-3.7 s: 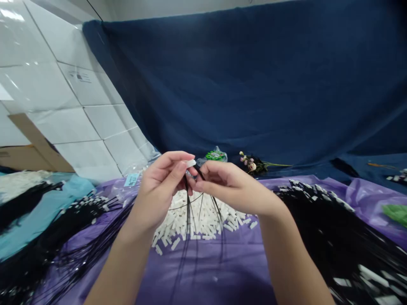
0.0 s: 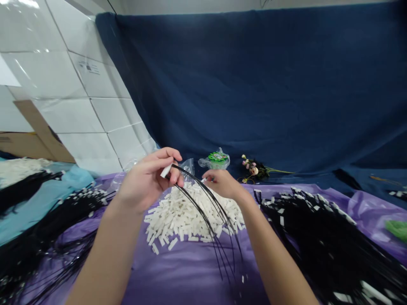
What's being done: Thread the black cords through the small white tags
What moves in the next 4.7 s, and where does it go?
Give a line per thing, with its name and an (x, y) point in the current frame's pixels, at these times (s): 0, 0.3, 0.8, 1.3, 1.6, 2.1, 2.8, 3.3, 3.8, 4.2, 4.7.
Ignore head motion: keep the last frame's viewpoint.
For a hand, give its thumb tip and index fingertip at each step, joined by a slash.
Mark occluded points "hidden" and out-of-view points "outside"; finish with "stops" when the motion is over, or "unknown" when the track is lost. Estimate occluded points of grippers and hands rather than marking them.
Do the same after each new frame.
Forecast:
bundle of black cords with white end piece: (200, 199) (211, 201) (209, 209) (207, 210) (207, 213) (207, 214) (201, 211) (200, 210) (196, 210) (197, 209) (201, 211)
small white tag: (205, 180) (209, 168) (204, 167) (191, 163) (195, 165) (199, 165) (190, 158) (188, 157) (187, 156) (191, 159) (194, 163)
left hand: (175, 160)/(178, 161) (185, 172)/(191, 171) (191, 184)/(198, 176) (197, 164)/(200, 175) (198, 169)/(193, 180) (198, 162)/(200, 175) (192, 159)/(193, 174) (190, 158)/(192, 173) (188, 158)/(190, 171) (192, 160)/(193, 174) (195, 162)/(197, 176)
right hand: (205, 182)/(203, 181) (208, 173)/(208, 166) (204, 171)/(205, 167) (196, 173)/(190, 168) (198, 174)/(195, 164) (206, 168)/(199, 157) (198, 181)/(198, 179) (195, 188)/(198, 197) (252, 171)/(244, 175) (309, 125)/(294, 132) (214, 170)/(211, 175)

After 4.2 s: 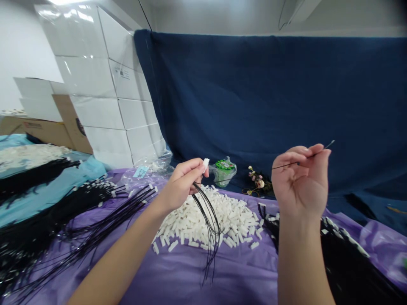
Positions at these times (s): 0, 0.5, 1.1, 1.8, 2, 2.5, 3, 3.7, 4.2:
small white tag: (205, 164) (209, 167) (210, 169) (209, 172) (209, 169) (196, 156) (200, 157) (203, 160) (205, 162)
left hand: (207, 165)/(206, 178) (210, 167)/(209, 180) (211, 169)/(210, 182) (213, 174)/(203, 187) (210, 169)/(205, 183) (200, 156)/(203, 165) (203, 157)/(205, 167) (207, 160)/(207, 171) (208, 162)/(209, 175)
right hand: (323, 145)/(308, 151) (228, 176)/(224, 181) (227, 175)/(224, 180) (226, 176)/(220, 182) (223, 174)/(219, 173) (210, 193)/(207, 199) (211, 194)/(207, 201) (227, 175)/(222, 178) (329, 145)/(310, 146)

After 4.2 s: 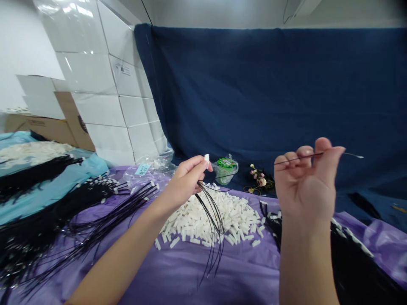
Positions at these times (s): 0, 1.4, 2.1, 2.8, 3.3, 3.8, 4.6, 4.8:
small white tag: (207, 159) (214, 164) (214, 165) (214, 170) (211, 164) stops
left hand: (210, 160)/(211, 172) (216, 165)/(214, 179) (216, 165)/(211, 181) (217, 174)/(210, 186) (214, 164)/(210, 178) (213, 162)/(210, 176) (216, 163)/(214, 176) (212, 162)/(211, 174)
right hand: (337, 141)/(317, 143) (228, 176)/(226, 182) (233, 174)/(228, 180) (236, 172)/(227, 180) (236, 171)/(234, 166) (219, 192)/(210, 200) (214, 186)/(215, 196) (224, 183)/(222, 184)

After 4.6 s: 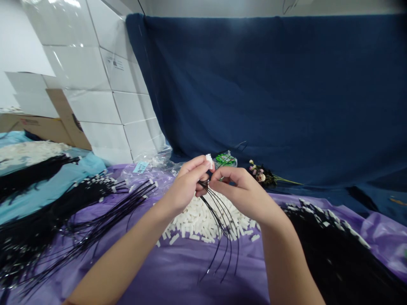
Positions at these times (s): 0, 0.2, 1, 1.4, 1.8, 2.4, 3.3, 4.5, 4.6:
right hand: (211, 183)/(213, 193) (221, 179)/(219, 181) (325, 138)/(309, 141) (231, 165)/(229, 170) (230, 165)/(227, 169) (229, 167)/(225, 171) (230, 168)/(228, 171) (335, 134)/(310, 140) (352, 136)/(327, 139)

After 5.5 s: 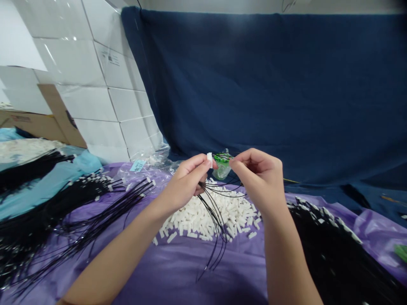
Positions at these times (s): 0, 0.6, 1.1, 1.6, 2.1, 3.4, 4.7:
bundle of black cords with white end piece: (215, 208) (215, 209) (216, 209) (216, 211) (206, 201) (211, 207) (212, 204)
small white tag: (209, 158) (210, 160) (211, 163) (211, 163) (190, 148) (207, 158) (208, 163)
left hand: (213, 159)/(217, 170) (214, 161)/(216, 172) (214, 166)/(212, 177) (214, 167)/(213, 178) (194, 148)/(195, 157) (209, 158)/(209, 171) (210, 164)/(208, 177)
right hand: (233, 164)/(233, 168) (232, 164)/(232, 170) (227, 164)/(225, 167) (226, 163)/(223, 170) (221, 176)/(228, 195) (323, 145)/(312, 162) (238, 173)/(230, 179)

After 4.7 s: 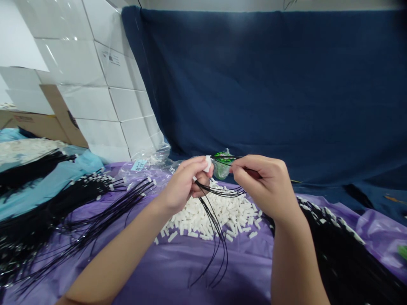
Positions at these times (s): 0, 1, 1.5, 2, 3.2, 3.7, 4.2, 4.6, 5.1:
small white tag: (208, 162) (212, 165) (212, 166) (202, 155) (198, 152) (205, 158) (214, 164) (215, 167) (208, 162)
left hand: (210, 163)/(209, 176) (214, 166)/(209, 180) (215, 166)/(208, 181) (206, 155)/(206, 168) (202, 153)/(203, 164) (207, 159)/(207, 171) (215, 165)/(216, 178) (217, 167)/(212, 176) (212, 160)/(208, 168)
right hand: (239, 172)/(230, 178) (225, 168)/(222, 181) (224, 168)/(223, 182) (231, 166)/(225, 161) (217, 173)/(215, 173) (311, 138)/(294, 139) (237, 154)/(233, 157) (230, 157)/(226, 160) (235, 170)/(233, 176)

